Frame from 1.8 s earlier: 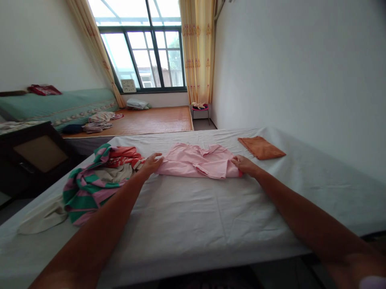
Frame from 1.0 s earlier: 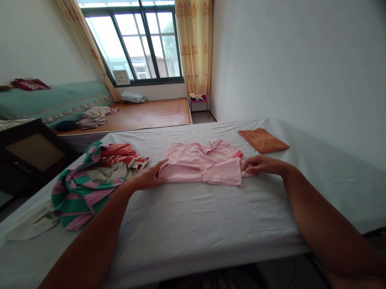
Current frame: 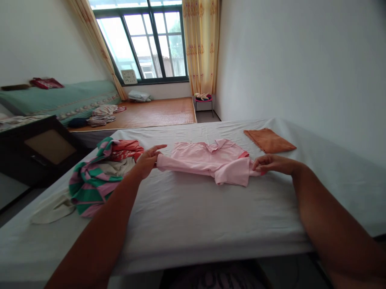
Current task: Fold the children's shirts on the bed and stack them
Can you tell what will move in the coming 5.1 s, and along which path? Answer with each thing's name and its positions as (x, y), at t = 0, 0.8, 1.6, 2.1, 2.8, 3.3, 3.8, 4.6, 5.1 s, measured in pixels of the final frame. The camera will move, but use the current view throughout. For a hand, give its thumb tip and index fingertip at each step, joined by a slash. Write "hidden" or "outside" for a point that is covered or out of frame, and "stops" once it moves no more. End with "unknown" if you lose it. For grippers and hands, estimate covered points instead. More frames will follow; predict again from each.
light pink T-shirt: (206, 161) (210, 158) (211, 167) (211, 167) (212, 166) (210, 168) (211, 168) (213, 171) (209, 171)
left hand: (164, 159)/(168, 149) (161, 161)/(164, 161) (172, 168)/(175, 167) (173, 163)/(174, 162) (172, 172)/(174, 163) (178, 149)/(180, 144) (182, 146)/(184, 146) (180, 157)/(182, 158) (171, 160)/(168, 158)
right hand: (258, 171)/(253, 173) (259, 165)/(254, 166) (245, 169)/(243, 171) (244, 167)/(242, 168) (252, 172)/(251, 171) (229, 144)/(230, 141) (230, 137)/(233, 139) (241, 156)/(233, 156) (234, 155)/(225, 158)

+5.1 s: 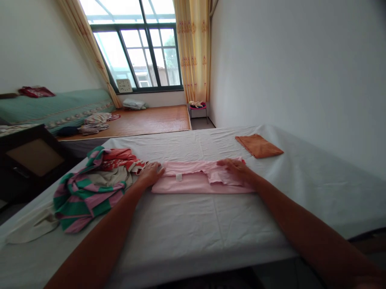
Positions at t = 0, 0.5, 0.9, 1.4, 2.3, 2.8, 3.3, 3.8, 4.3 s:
light pink T-shirt: (202, 177) (206, 177) (190, 174) (224, 175) (205, 174) (215, 163) (271, 137) (260, 147) (260, 147)
left hand: (164, 167)/(162, 166) (167, 169)/(167, 160) (156, 157)/(154, 146) (219, 156)/(217, 149) (200, 183)/(203, 172) (191, 172)/(195, 164) (192, 173)/(194, 167) (177, 172)/(181, 168) unknown
right hand: (225, 161)/(217, 164) (241, 149)/(236, 153) (238, 150)/(235, 154) (238, 153)/(235, 156) (219, 159)/(221, 159) (221, 149)/(222, 146) (273, 142)/(278, 136) (238, 158)/(235, 154) (240, 158)/(237, 154)

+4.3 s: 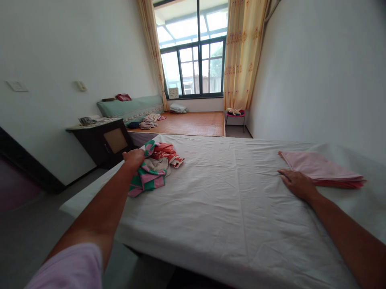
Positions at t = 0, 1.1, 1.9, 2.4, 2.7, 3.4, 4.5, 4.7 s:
green and pink striped shirt: hidden (225, 147) (206, 168) (211, 122) (212, 155) (220, 162) (220, 171) (219, 167)
right hand: (282, 176)/(278, 171) (283, 176)/(277, 171) (231, 164)/(227, 155) (254, 104)/(253, 103) (265, 150)/(260, 149) (240, 173)/(234, 174) (257, 159)/(255, 162) (292, 139)/(288, 147)

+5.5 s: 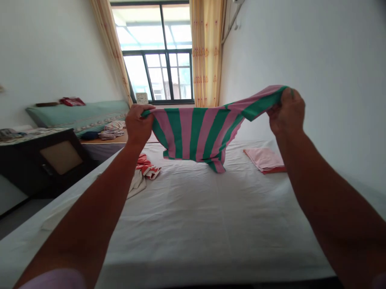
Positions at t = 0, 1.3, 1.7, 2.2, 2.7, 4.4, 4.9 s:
green and pink striped shirt: (199, 133) (199, 175) (199, 181) (199, 192) (199, 192) (197, 188) (197, 188)
left hand: (152, 112)/(153, 108) (168, 196)/(170, 192) (161, 202)/(162, 205) (172, 192)/(175, 189) (170, 193)/(168, 194) (165, 167)/(166, 167) (165, 172)/(166, 172)
right hand: (285, 85)/(283, 89) (244, 193)/(238, 187) (247, 185)/(243, 187) (229, 180)/(226, 173) (229, 173)/(228, 172) (211, 143)/(212, 140) (209, 142)/(209, 141)

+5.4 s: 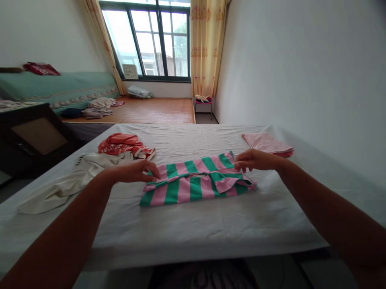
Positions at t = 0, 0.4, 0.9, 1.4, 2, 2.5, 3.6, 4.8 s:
green and pink striped shirt: (196, 179) (198, 180) (199, 180) (195, 175) (198, 175) (200, 178) (213, 177) (216, 176)
left hand: (158, 182)/(160, 182) (157, 182)/(161, 184) (167, 173)/(170, 176) (223, 187)/(225, 184) (219, 186)/(224, 187) (174, 167)/(173, 162) (209, 158)/(210, 154) (207, 180)/(215, 174)
right hand: (235, 168)/(236, 173) (230, 152)/(228, 150) (231, 155)/(231, 154) (235, 165)/(236, 169) (238, 181)/(239, 185) (241, 190)/(239, 188) (239, 155)/(237, 157) (220, 155)/(216, 153)

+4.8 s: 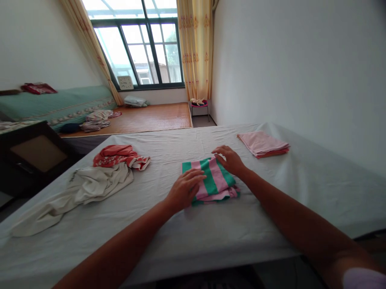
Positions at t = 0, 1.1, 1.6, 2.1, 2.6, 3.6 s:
green and pink striped shirt: (210, 181) (206, 181) (254, 116) (262, 143) stops
red-orange T-shirt with lettering: (119, 157) (119, 157) (119, 157) (119, 157) (117, 154) (187, 178)
left hand: (201, 186)/(209, 178) (192, 178)/(191, 169) (189, 175)/(189, 167) (176, 170)/(178, 163) (141, 152)/(144, 149) (146, 162)/(153, 154)
right hand: (214, 158)/(210, 156) (212, 169)/(209, 168) (263, 115)/(265, 113) unknown

